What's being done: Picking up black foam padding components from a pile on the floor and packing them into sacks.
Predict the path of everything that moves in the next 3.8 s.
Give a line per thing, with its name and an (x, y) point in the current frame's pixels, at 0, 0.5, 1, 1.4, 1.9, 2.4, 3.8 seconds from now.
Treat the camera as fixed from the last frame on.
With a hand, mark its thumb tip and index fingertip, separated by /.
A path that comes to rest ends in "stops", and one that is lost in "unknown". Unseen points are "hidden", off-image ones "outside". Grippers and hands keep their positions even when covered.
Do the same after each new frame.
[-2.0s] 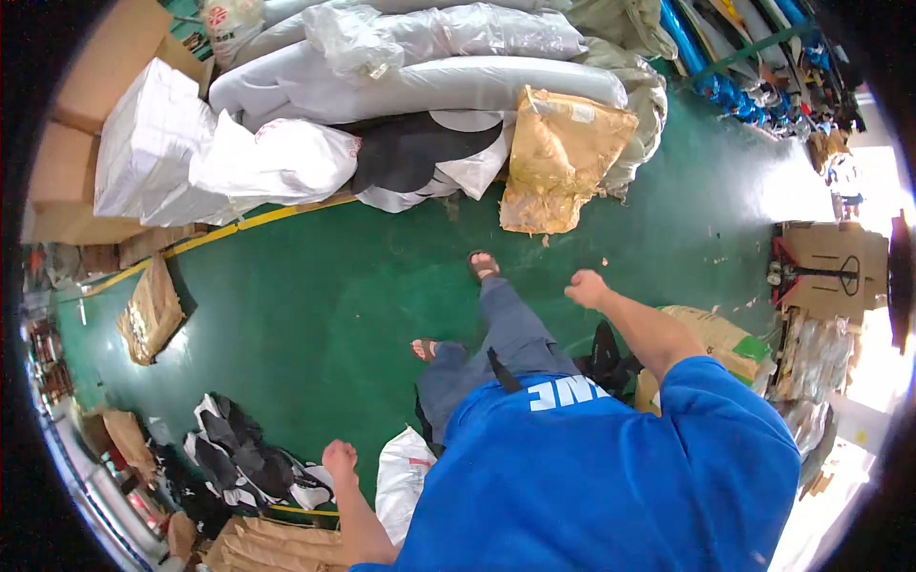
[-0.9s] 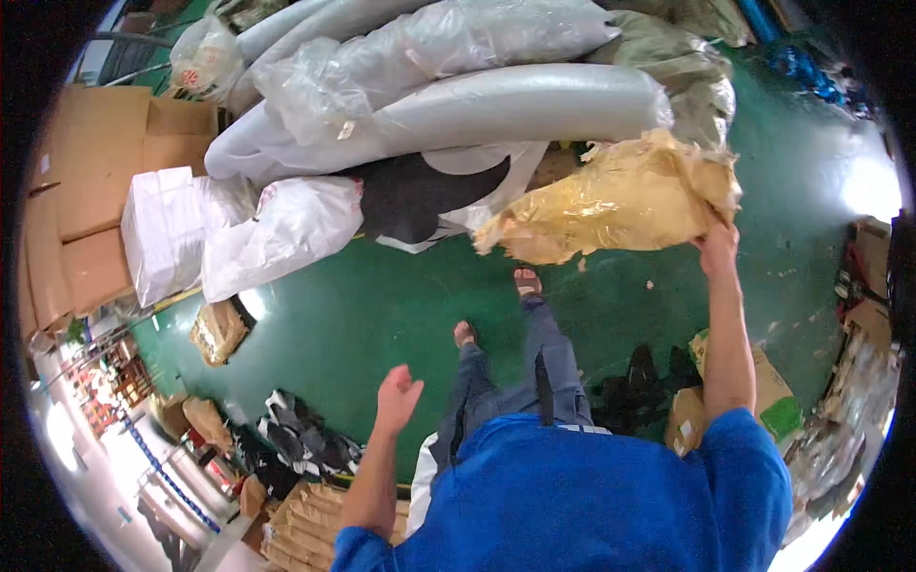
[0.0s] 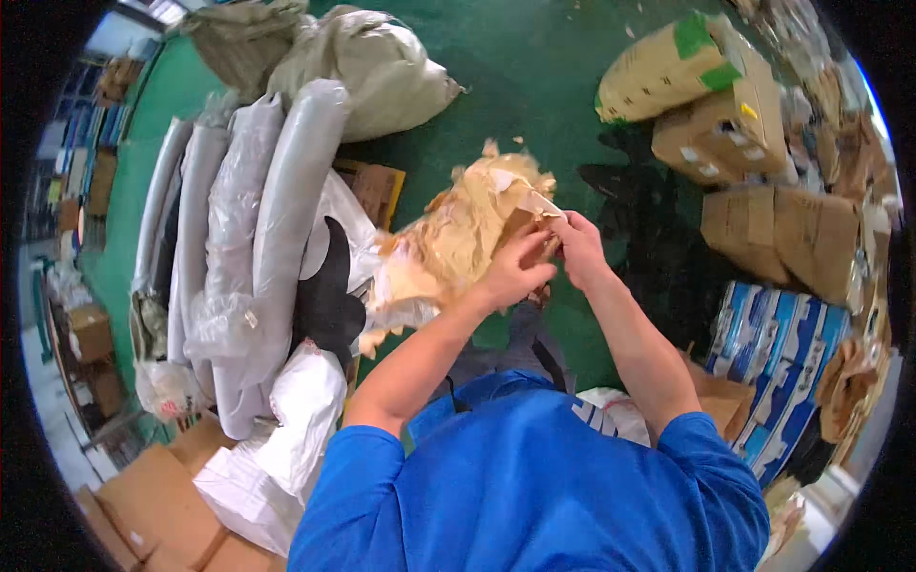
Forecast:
torn brown paper sack: (458, 243) (607, 270) (702, 274) (683, 231) (644, 193) (689, 231) (579, 215)
left hand: (555, 257)/(559, 234) (582, 232)/(592, 219) (677, 251)/(672, 244) (639, 203)/(663, 197) (591, 135)/(593, 145) (642, 204)/(654, 169) (605, 193)/(589, 191)
right hand: (560, 218)/(555, 218) (602, 286)/(581, 288) (688, 258)/(709, 237) (673, 224)/(679, 216) (663, 203)/(659, 203) (682, 228)/(674, 227) (648, 284)/(649, 297)

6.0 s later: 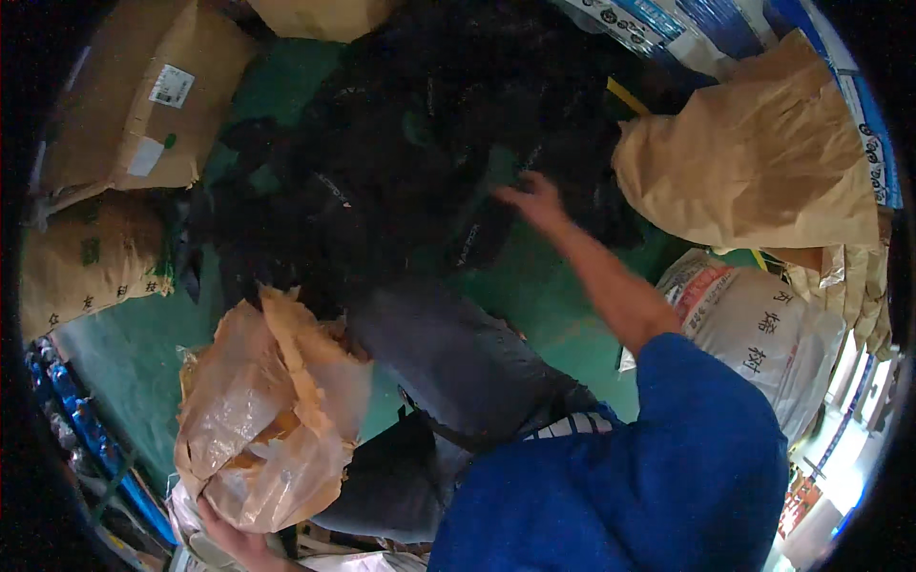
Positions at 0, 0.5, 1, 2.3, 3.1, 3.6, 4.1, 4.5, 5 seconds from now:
torn brown paper sack: (272, 412) (269, 431) (275, 429) (276, 428) (276, 436) (269, 444) (245, 444) (234, 489) (249, 503)
small bunch of black foam pads: (601, 207) (601, 207) (540, 198) (274, 394) (306, 440) (324, 385) hidden hidden hidden
large bunch of black foam pads: hidden hidden hidden (536, 51) (536, 51) (505, 59) (388, 89) (264, 374) (291, 375)
left hand: (200, 497)/(205, 472) (205, 518)/(200, 500) (210, 518)/(209, 492) (195, 519)/(199, 492) outside/(225, 560) (212, 559)/(213, 538) (154, 485)/(167, 472) (174, 524)/(177, 502) (227, 550)/(225, 531)
right hand: (501, 201)/(514, 186) (585, 168)/(608, 176) (562, 171)/(582, 165) (334, 338)/(302, 325) (499, 31)/(505, 42) (511, 29)/(514, 35) (337, 184)/(305, 151) (299, 432)/(289, 432) (293, 437)/(282, 424)

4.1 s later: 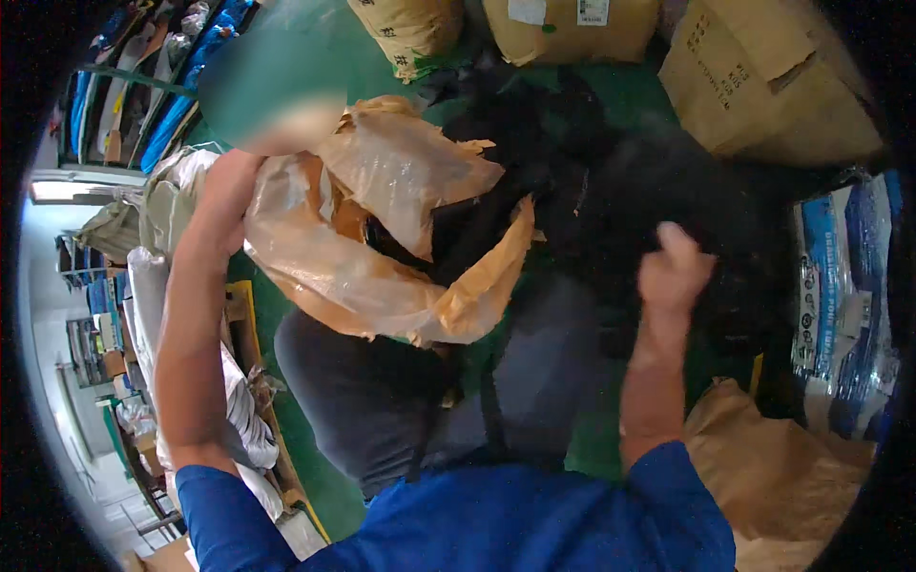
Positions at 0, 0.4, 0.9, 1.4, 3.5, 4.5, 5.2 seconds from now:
torn brown paper sack: (379, 229) (301, 227) (274, 244) (269, 271) (309, 276) (295, 198) (292, 208)
large bunch of black foam pads: (666, 200) (377, 206) (387, 231) (303, 235) hidden hidden hidden
handful of black foam pads: hidden hidden hidden (382, 154) (462, 201) (279, 203) hidden
left hand: (274, 134)/(294, 147) (217, 166)/(245, 164) (197, 233)/(218, 225) (173, 261)/(190, 250) (173, 284)/(184, 280) (183, 187)/(205, 180) (171, 203)/(187, 197)
right hand: (653, 234)/(666, 203) (387, 271)/(376, 260) (384, 268)/(388, 252) (285, 229)/(299, 223) (490, 192)/(475, 175) (316, 207)/(309, 191) (640, 261)/(674, 234)

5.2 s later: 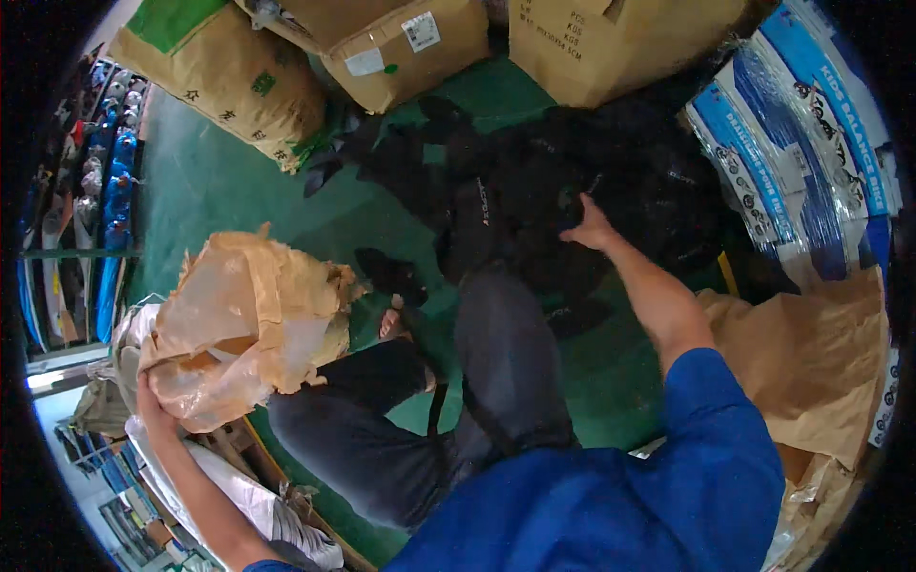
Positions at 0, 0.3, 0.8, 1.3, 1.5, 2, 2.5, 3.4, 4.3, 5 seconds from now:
torn brown paper sack: (246, 332) (254, 330) (274, 358) (281, 355) (283, 342) (296, 300) (280, 313) (275, 335) (271, 357) (265, 350)
thick stack of black foam pads: (537, 193) (537, 193) (537, 193) (533, 196) (535, 197) (509, 187) (186, 203) (307, 286) (211, 355) hidden
left hand: (144, 369)/(155, 358) (146, 358)/(156, 348) (150, 378)/(160, 372) (156, 378)/(165, 371) (162, 375)/(171, 368) (173, 338)/(183, 337) (180, 304)/(193, 294) (191, 352)/(208, 339) (163, 367)/(178, 356) (151, 373)/(162, 367)
right hand: (563, 233)/(583, 193) (569, 193)/(554, 145) (555, 168)/(514, 127) (564, 172)/(543, 140) (568, 180)/(547, 151) (546, 192)/(536, 156) (236, 203)/(216, 165) (350, 337)/(361, 317) (280, 348)/(247, 356) (411, 183)/(429, 165)

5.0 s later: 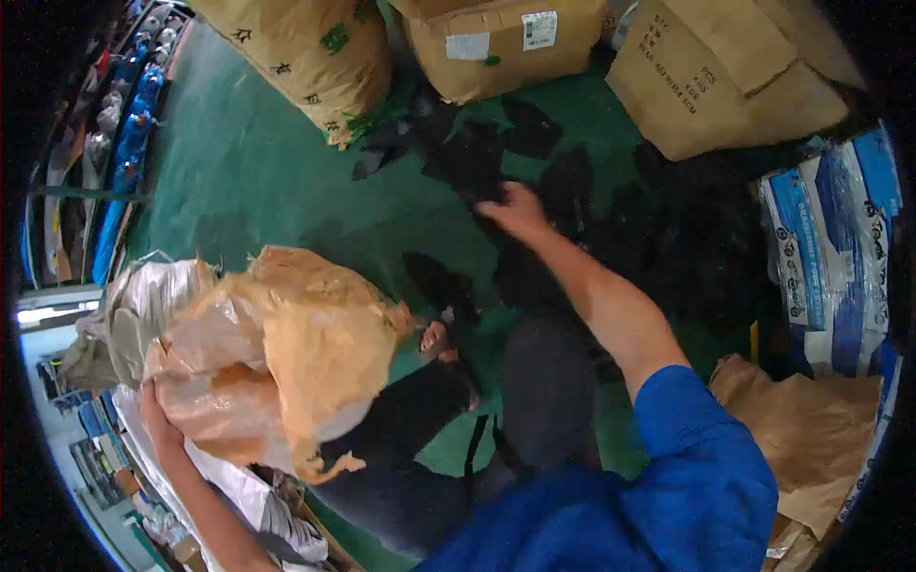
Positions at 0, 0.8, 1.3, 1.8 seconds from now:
torn brown paper sack: (279, 360) (317, 381) (327, 384) (334, 379)
few black foam pads: (401, 139) (401, 139) (373, 158) (419, 157)
left hand: (147, 378)/(159, 369) (201, 415)/(208, 405) (201, 439)/(207, 434) (199, 441)/(200, 433)
right hand: (481, 207)/(499, 187) (483, 176)/(485, 147) (375, 140)/(412, 104) (439, 161)/(439, 149)

